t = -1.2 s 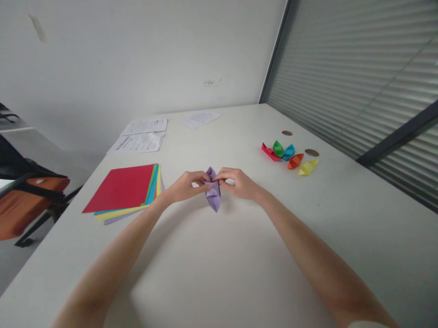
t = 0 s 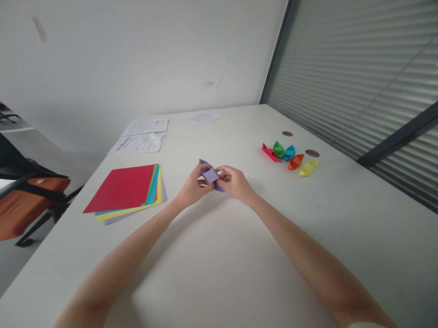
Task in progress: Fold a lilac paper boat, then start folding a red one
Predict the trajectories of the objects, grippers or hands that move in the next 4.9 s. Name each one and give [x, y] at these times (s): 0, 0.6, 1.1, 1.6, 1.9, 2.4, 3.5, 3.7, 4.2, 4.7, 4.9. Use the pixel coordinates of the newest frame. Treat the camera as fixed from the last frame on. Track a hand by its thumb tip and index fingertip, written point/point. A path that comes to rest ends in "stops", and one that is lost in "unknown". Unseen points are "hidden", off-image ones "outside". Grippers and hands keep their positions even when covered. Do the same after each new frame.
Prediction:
lilac paper boat: [211, 176] [210, 175] [214, 174] [215, 172] [214, 189] [212, 188] [212, 191] [212, 191] [212, 189] [213, 180] [212, 181]
left hand: [215, 186]/[211, 170] [215, 182]/[208, 169] [211, 182]/[209, 173] [202, 173]/[204, 166] [204, 188]/[208, 187] [204, 188]/[207, 190] [204, 193]/[206, 191] [205, 192]/[206, 191] [206, 190]/[206, 189] [212, 182]/[211, 179] [212, 182]/[210, 179]
right hand: [216, 182]/[213, 174] [218, 180]/[212, 172] [220, 176]/[217, 174] [220, 171]/[221, 168] [221, 188]/[221, 185] [218, 189]/[216, 189] [217, 192]/[217, 189] [217, 192]/[217, 189] [218, 190]/[218, 189] [219, 179]/[218, 176] [219, 179]/[216, 179]

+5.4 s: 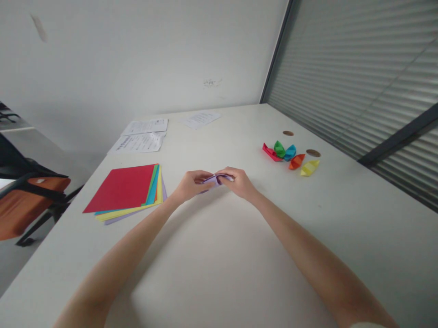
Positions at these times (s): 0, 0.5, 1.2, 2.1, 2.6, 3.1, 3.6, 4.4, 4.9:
right hand: [219, 177]/[214, 176] [216, 174]/[216, 170] [217, 181]/[210, 176] [218, 180]/[214, 180] [218, 186]/[212, 184] [217, 188]/[211, 182] [218, 180]/[218, 175] [218, 183]/[219, 177] [222, 174]/[220, 166]

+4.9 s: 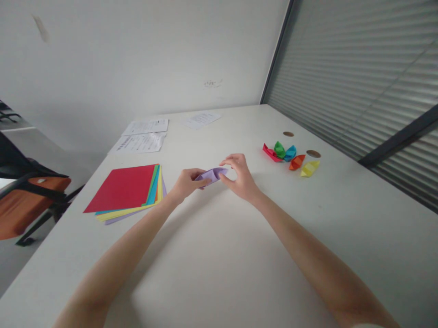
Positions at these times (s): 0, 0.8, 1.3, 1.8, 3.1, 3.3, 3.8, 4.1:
lilac paper boat: [211, 176] [214, 175] [216, 190] [213, 187] [208, 175] [209, 177] [215, 187] [214, 189]
left hand: [213, 181]/[211, 177] [212, 179]/[210, 171] [214, 188]/[214, 185] [211, 181]/[210, 182] [215, 174]/[202, 163] [213, 172]/[207, 167] [207, 185]/[210, 185] [205, 191]/[207, 192]
right hand: [222, 175]/[220, 166] [217, 182]/[218, 182] [218, 192]/[215, 187] [216, 189]/[211, 180] [216, 179]/[215, 181] [215, 179]/[215, 182] [222, 187]/[221, 188] [221, 190]/[219, 189]

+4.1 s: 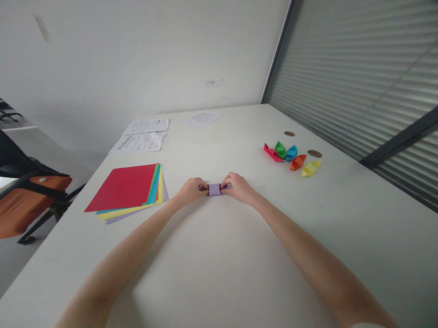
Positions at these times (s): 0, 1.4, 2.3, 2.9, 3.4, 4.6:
lilac paper boat: [215, 190] [214, 191] [213, 182] [215, 176] stops
left hand: [206, 192]/[208, 192] [206, 193]/[208, 192] [215, 183]/[211, 180] [215, 178]/[214, 174] [218, 179]/[218, 173] [218, 180]/[218, 173]
right hand: [222, 190]/[221, 189] [219, 193]/[219, 190] [221, 179]/[221, 179] [217, 177]/[219, 170] [217, 177]/[218, 167] [216, 184]/[214, 179]

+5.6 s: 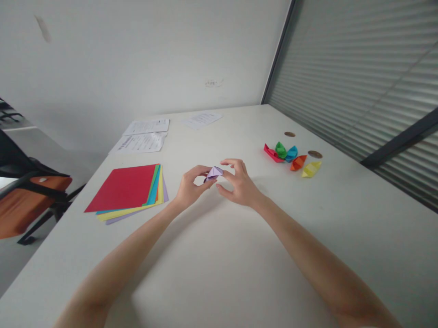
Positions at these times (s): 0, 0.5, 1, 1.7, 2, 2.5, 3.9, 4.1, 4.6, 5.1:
lilac paper boat: [213, 174] [210, 184] [220, 174] [214, 178] [215, 184] [217, 187] [216, 193] stops
left hand: [215, 180]/[214, 171] [216, 178]/[216, 173] [215, 176]/[208, 163] [205, 183]/[208, 182] [207, 189]/[208, 189] [211, 189]/[213, 191] [210, 194]/[211, 195] [210, 194]/[211, 194] stops
right hand: [218, 185]/[212, 174] [215, 187]/[211, 178] [222, 170]/[222, 165] [222, 182]/[220, 179] [223, 185]/[221, 186] [224, 188]/[221, 188] [222, 195]/[221, 193] stops

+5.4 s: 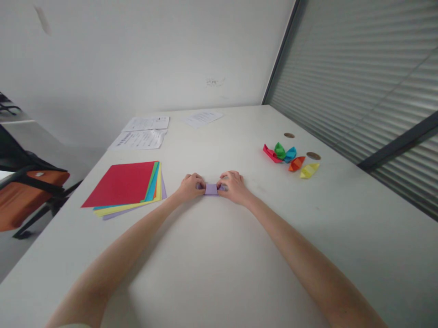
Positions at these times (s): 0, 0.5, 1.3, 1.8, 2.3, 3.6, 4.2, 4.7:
lilac paper boat: [211, 189] [215, 182] [218, 180] [216, 178] [215, 188] stops
left hand: [204, 190]/[205, 189] [214, 182]/[210, 178] [221, 185]/[219, 176] [208, 172]/[204, 167] [207, 188]/[209, 190] stops
right hand: [217, 192]/[217, 189] [221, 183]/[220, 184] [222, 180]/[222, 178] [224, 177]/[223, 177] [223, 188]/[221, 186] [219, 191]/[219, 188] [219, 191]/[219, 188] [217, 188]/[216, 188]

